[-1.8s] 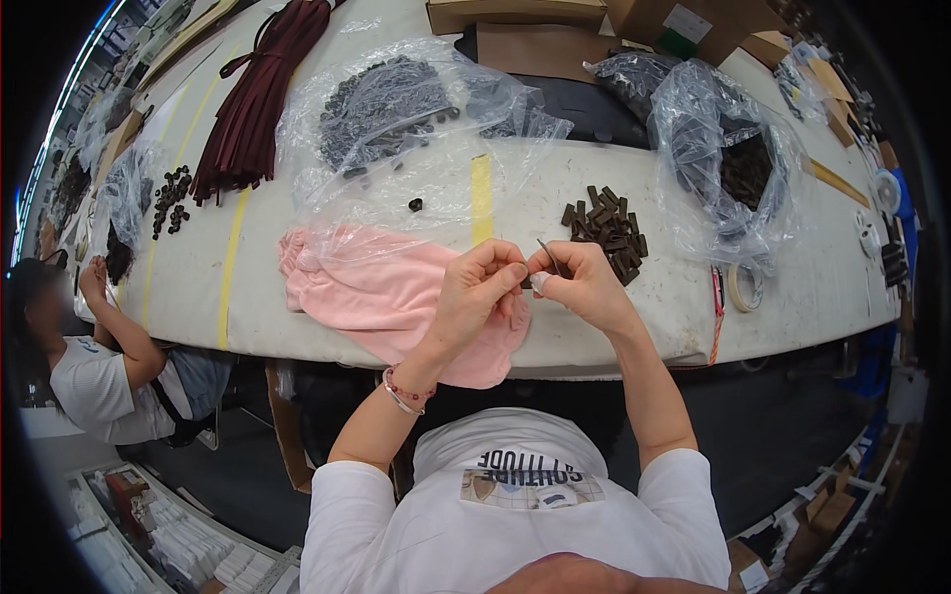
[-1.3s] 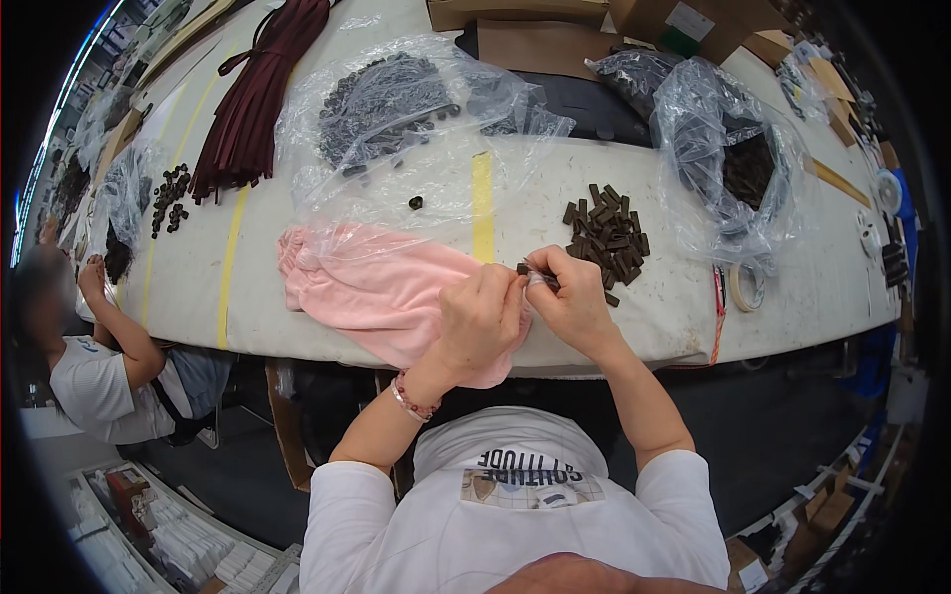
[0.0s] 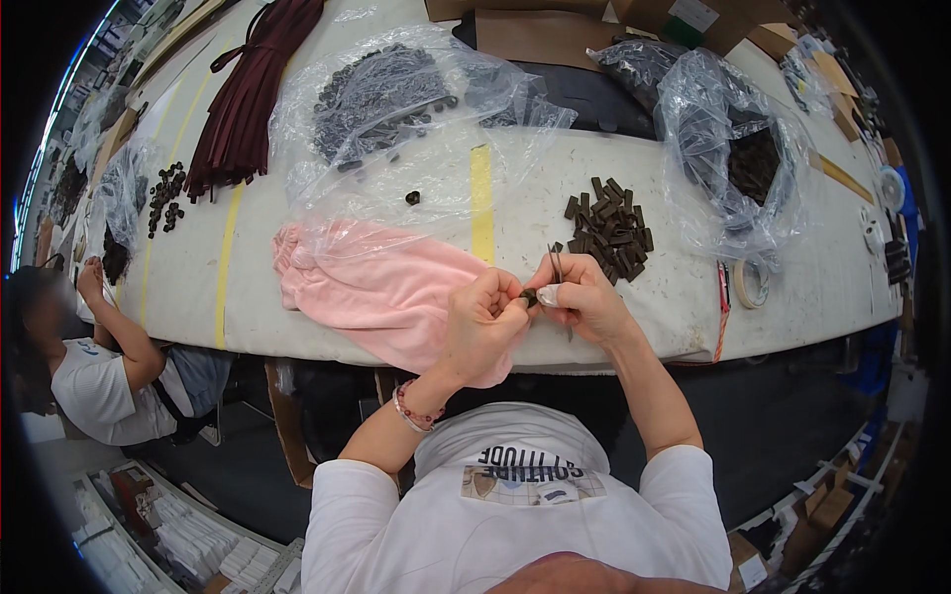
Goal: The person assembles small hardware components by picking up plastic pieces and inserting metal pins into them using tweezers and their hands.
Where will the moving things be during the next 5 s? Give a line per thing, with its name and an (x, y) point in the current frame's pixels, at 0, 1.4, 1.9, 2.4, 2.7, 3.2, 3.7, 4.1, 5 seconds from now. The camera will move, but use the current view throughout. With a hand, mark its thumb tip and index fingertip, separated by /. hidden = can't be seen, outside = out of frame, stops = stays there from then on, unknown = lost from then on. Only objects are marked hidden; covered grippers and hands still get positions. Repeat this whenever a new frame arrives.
metal tweezers: (559, 279) (508, 281) (508, 291) (506, 292) (508, 293) (511, 277) (513, 266) (520, 241) (526, 272)
small dark brown piece: (529, 297) (489, 278) (492, 286) (496, 285) (497, 287) (496, 271) (505, 261) (505, 234) (513, 264)
left hand: (522, 301)/(519, 304) (481, 276)/(499, 268) (486, 281)/(500, 281) (489, 281)/(502, 281) (490, 281)/(505, 281) (500, 273)/(499, 264) (496, 251)/(493, 239) (497, 251)/(505, 242) (497, 260)/(499, 249)
right hand: (549, 296)/(535, 293) (515, 287)/(512, 294) (515, 292)/(521, 302) (516, 298)/(523, 305) (516, 301)/(525, 306) (523, 284)/(524, 281) (521, 266)/(524, 268) (524, 243)/(528, 244) (535, 277)/(538, 273)

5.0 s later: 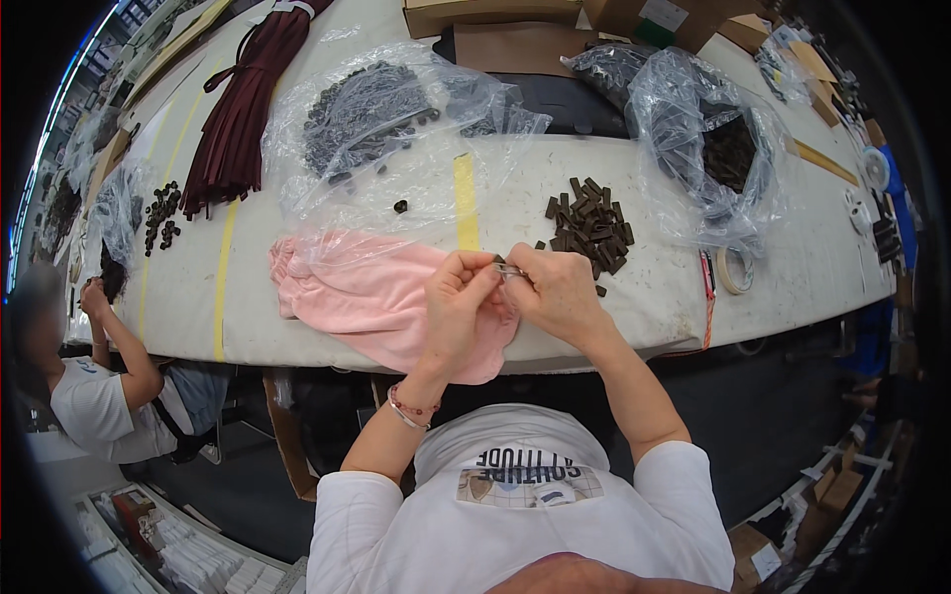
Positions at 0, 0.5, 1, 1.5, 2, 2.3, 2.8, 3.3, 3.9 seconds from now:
metal tweezers: (511, 270) (600, 288) (577, 278) (552, 278) (535, 307) (550, 282) (529, 280) (544, 282) (508, 278)
small dark brown piece: (600, 290) (576, 293) (549, 297) (534, 275) (526, 306) (526, 295) (521, 301) (514, 302) (495, 286)
left hand: (482, 259)/(484, 249) (467, 249)/(477, 235) (534, 285)/(543, 284) (528, 287)/(528, 286) (522, 289)/(520, 299) (521, 298)/(520, 306) (512, 307)/(511, 310) (507, 307)/(505, 308) (492, 287)/(489, 287)
right hand: (520, 274)/(523, 270) (605, 295)/(607, 286) (561, 290)/(557, 289) (547, 289)/(547, 280) (538, 300)/(539, 295) (537, 302)/(537, 291) (533, 307)/(515, 296) (523, 304)/(525, 301) (512, 280)/(512, 275)

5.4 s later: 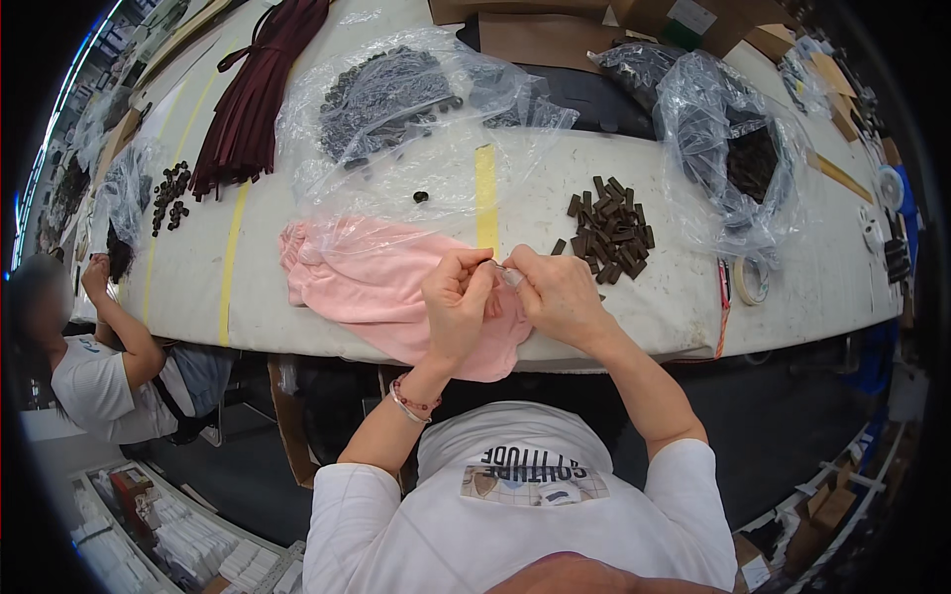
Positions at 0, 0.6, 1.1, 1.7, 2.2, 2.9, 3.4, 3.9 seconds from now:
metal tweezers: (505, 272) (529, 289) (568, 252) (540, 284) (563, 266) (553, 284) (553, 295) (548, 277)
small dark brown piece: (490, 263) (510, 267) hidden hidden hidden hidden hidden hidden
small dark brown piece: (559, 248) (559, 248) (556, 255) (532, 277) (530, 272) (531, 274) (533, 289) (534, 291)
left hand: (491, 270)/(492, 262) (510, 276)/(506, 258) (498, 236)/(483, 211) (517, 264)/(528, 262) (511, 268)/(521, 268) (524, 286)/(522, 286) (527, 292)/(527, 295) (527, 301)/(527, 300)
right hand: (520, 278)/(515, 268) (526, 281)/(526, 273) (577, 260)/(571, 243) (549, 275)/(548, 265) (546, 280)/(535, 262) (544, 284)/(543, 274) (545, 299)/(545, 287) (545, 298)/(531, 284)

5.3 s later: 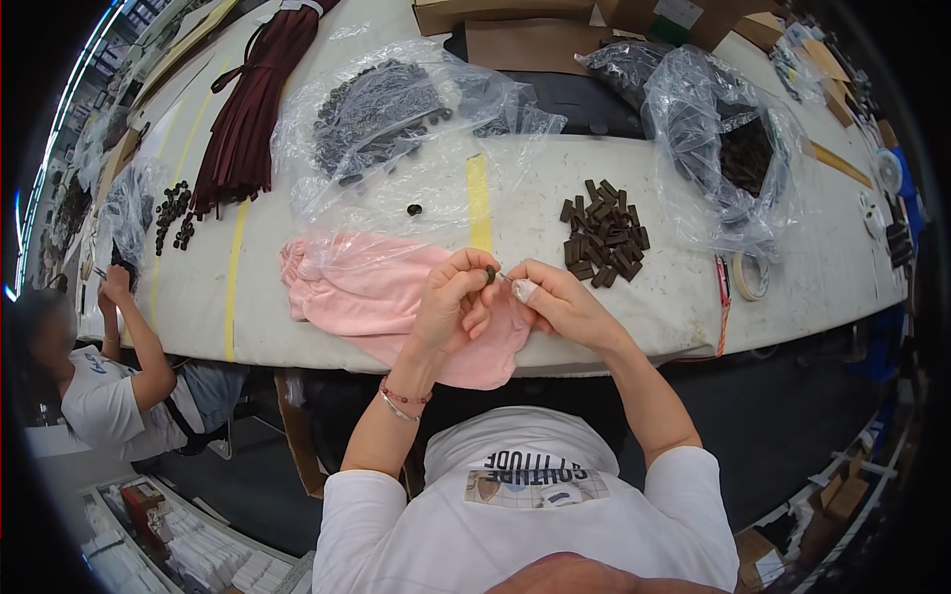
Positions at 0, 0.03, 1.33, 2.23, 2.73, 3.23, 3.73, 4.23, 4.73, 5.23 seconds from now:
metal tweezers: (510, 281) (509, 280) (511, 286) (493, 234) (515, 195) (549, 218) (571, 207) (556, 233) (644, 184) (583, 174)
small dark brown piece: (490, 275) (490, 274) (499, 282) (485, 223) (500, 187) (521, 218) (541, 214) (542, 219) (418, 177) (427, 181)
left hand: (481, 275)/(498, 265) (481, 275)/(498, 266) (489, 275)/(505, 272) (475, 222)/(471, 215) (484, 189)/(497, 184) (510, 204)/(523, 206) (531, 223)/(536, 216) (533, 219)/(546, 220) (424, 185)/(430, 183) (491, 198)/(495, 198)
right hand: (521, 289)/(516, 297) (519, 289)/(514, 298) (525, 289)/(526, 292) (503, 240)/(501, 233) (526, 204)/(523, 196) (543, 226)/(535, 220) (554, 216)/(557, 220) (559, 234)/(568, 235) (641, 195)/(639, 191) (597, 200)/(593, 196)

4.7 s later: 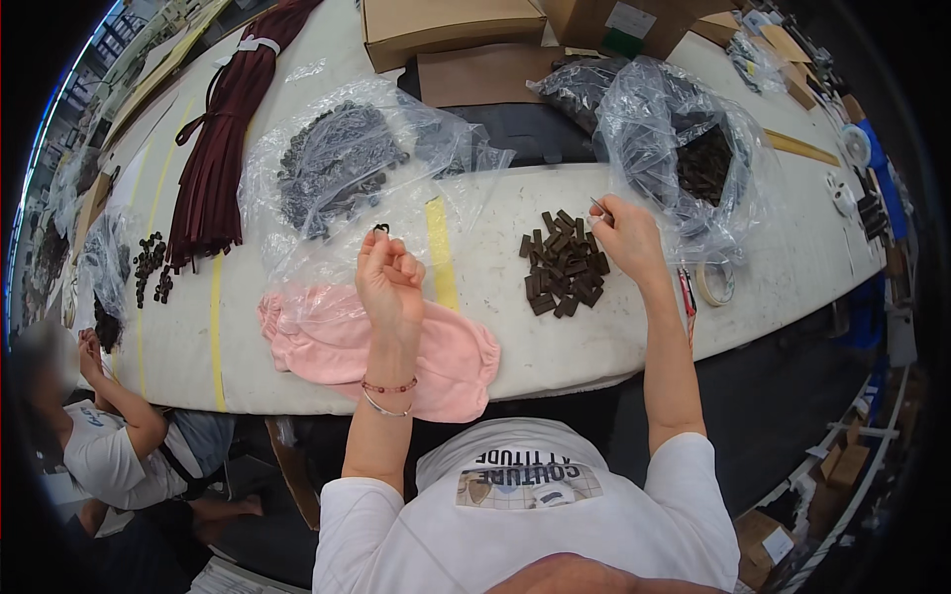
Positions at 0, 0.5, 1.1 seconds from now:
metal tweezers: (602, 211) (542, 206) (536, 246)
left hand: (387, 236)/(394, 233) (452, 245)/(456, 244) (498, 279)/(506, 258)
right hand: (600, 222)/(598, 218) (557, 230)/(554, 225) (521, 273)/(523, 268)

